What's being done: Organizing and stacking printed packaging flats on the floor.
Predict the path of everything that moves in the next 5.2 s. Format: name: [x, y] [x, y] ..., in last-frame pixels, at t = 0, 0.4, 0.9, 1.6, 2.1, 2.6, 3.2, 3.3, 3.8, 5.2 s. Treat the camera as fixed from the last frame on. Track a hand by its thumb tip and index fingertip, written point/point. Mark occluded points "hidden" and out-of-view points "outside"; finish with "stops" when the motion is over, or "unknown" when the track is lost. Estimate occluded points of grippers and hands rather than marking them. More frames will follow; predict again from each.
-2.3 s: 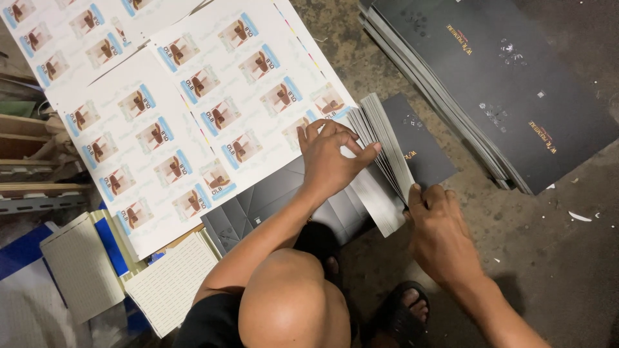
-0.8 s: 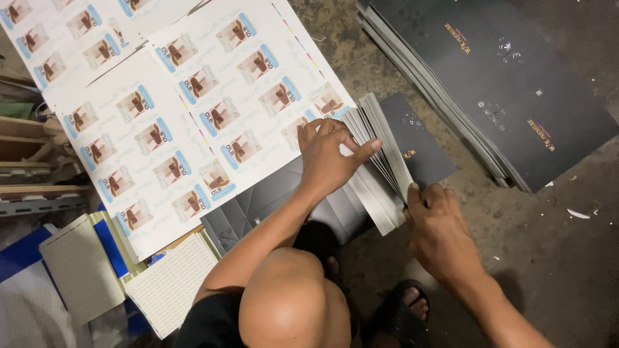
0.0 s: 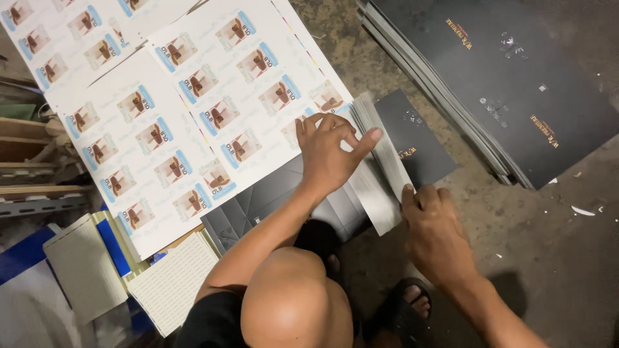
left hand: [374, 140]/[353, 152] [383, 148]/[352, 157] [380, 145]/[351, 156] [358, 149]/[335, 112] [377, 144]/[344, 152] [374, 146]/[345, 151] [372, 145]/[344, 149] [372, 145]/[345, 150] [359, 153]/[334, 125] [376, 143]/[349, 156]
right hand: [412, 229]/[408, 187] [415, 227]/[408, 185] [414, 216]/[409, 185] [413, 205]/[417, 179] [416, 226]/[404, 190] [411, 218]/[404, 187] [415, 221]/[405, 187] [414, 219]/[405, 187] [439, 167]/[453, 159] [403, 211]/[410, 188]

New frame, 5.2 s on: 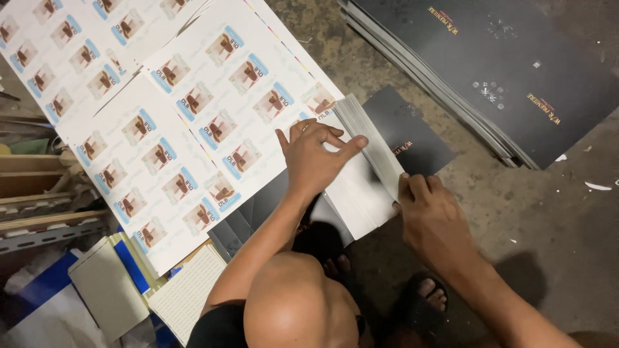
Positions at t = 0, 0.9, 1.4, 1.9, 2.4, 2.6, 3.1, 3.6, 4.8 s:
left hand: [364, 141]/[340, 157] [364, 145]/[338, 156] [362, 147]/[337, 160] [359, 141]/[344, 153] [369, 145]/[341, 159] [367, 144]/[341, 157] [367, 144]/[339, 159] [347, 152]/[338, 134] [368, 145]/[340, 159]
right hand: [398, 206]/[403, 183] [400, 205]/[404, 175] [397, 205]/[405, 175] [397, 203]/[404, 184] [397, 206]/[403, 178] [397, 204]/[402, 178] [399, 204]/[406, 176] [400, 192]/[413, 169] [398, 205]/[403, 176]

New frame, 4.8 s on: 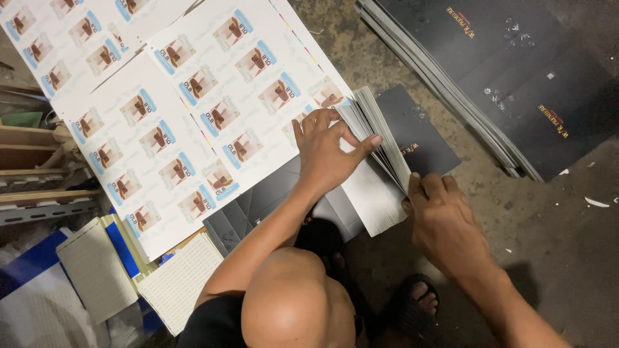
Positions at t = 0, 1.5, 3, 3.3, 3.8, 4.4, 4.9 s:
left hand: [381, 143]/[351, 155] [382, 145]/[343, 158] [350, 143]/[342, 150] [376, 141]/[335, 158] [375, 143]/[334, 160] [372, 143]/[340, 158] [366, 136]/[345, 150]
right hand: [408, 207]/[416, 177] [414, 207]/[413, 188] [417, 191]/[425, 190] [406, 205]/[409, 195] [402, 205]/[407, 193] [400, 204]/[409, 188] [407, 206]/[405, 188]

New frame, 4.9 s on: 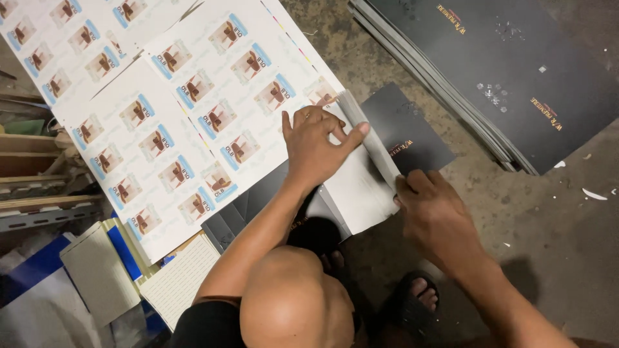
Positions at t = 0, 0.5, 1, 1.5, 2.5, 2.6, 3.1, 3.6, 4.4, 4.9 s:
stack of black packaging flats with white backs: [357, 176] [359, 177] [360, 177] [359, 180] [358, 179] [357, 179] [359, 179] [365, 184] [372, 179] [362, 179]
left hand: [362, 134]/[341, 148] [375, 144]/[338, 155] [374, 143]/[340, 154] [366, 146]/[340, 147] [373, 147]/[338, 153] [373, 147]/[338, 154] [371, 146]/[338, 153] [365, 148]/[345, 114] [364, 147]/[354, 145] [365, 135]/[339, 150]
right hand: [403, 203]/[401, 185] [407, 201]/[403, 183] [410, 201]/[405, 181] [400, 198]/[409, 176] [410, 206]/[402, 185] [410, 206]/[403, 186] [409, 203]/[403, 184] [416, 179]/[430, 166] [431, 170]/[445, 167] [411, 207]/[410, 189]

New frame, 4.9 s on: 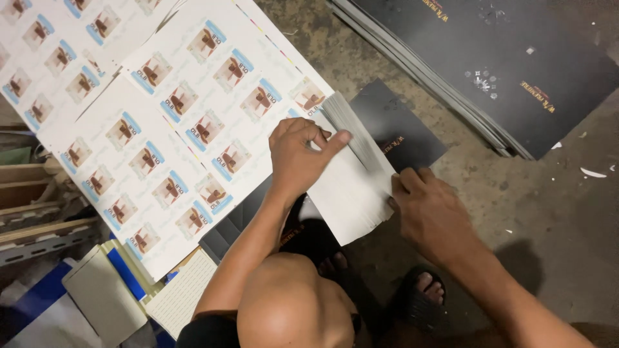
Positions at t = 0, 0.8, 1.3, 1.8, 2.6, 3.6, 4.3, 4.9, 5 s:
left hand: [346, 136]/[321, 153] [354, 147]/[320, 160] [353, 146]/[321, 159] [338, 147]/[332, 148] [359, 148]/[320, 160] [351, 145]/[331, 157] [357, 145]/[320, 160] [353, 146]/[321, 158] [348, 149]/[322, 156]

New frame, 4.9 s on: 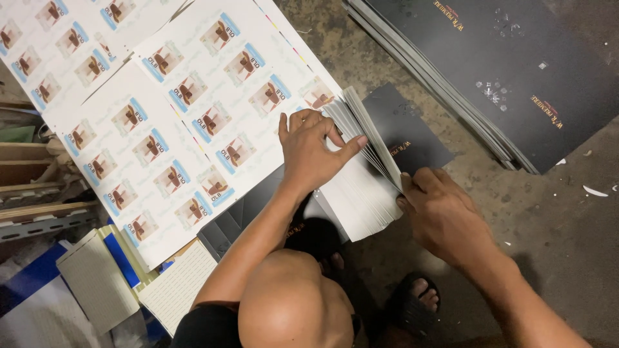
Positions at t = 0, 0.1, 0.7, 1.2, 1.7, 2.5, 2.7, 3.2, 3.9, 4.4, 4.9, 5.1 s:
stack of black packaging flats with white backs: [356, 179] [356, 178] [355, 178] [354, 178] [354, 178] [355, 179] [354, 180] [354, 178] [354, 178] [353, 183] [330, 181] [326, 184]
left hand: [365, 143]/[332, 154] [360, 146]/[334, 152] [371, 141]/[331, 156] [369, 144]/[331, 154] [367, 145]/[332, 154] [351, 139]/[340, 145] [370, 145]/[330, 153] [370, 144]/[330, 153] [365, 146]/[331, 151] [365, 152]/[347, 122] [270, 157]/[267, 153] [214, 180]/[212, 191]
right hand: [401, 202]/[404, 179] [396, 201]/[407, 178] [399, 207]/[398, 185] [402, 205]/[401, 181] [406, 201]/[400, 177] [407, 192]/[411, 176] [407, 204]/[400, 185] [408, 202]/[401, 183] [415, 203]/[404, 181] [394, 202]/[392, 153] [406, 141]/[411, 137] [416, 146]/[414, 143]

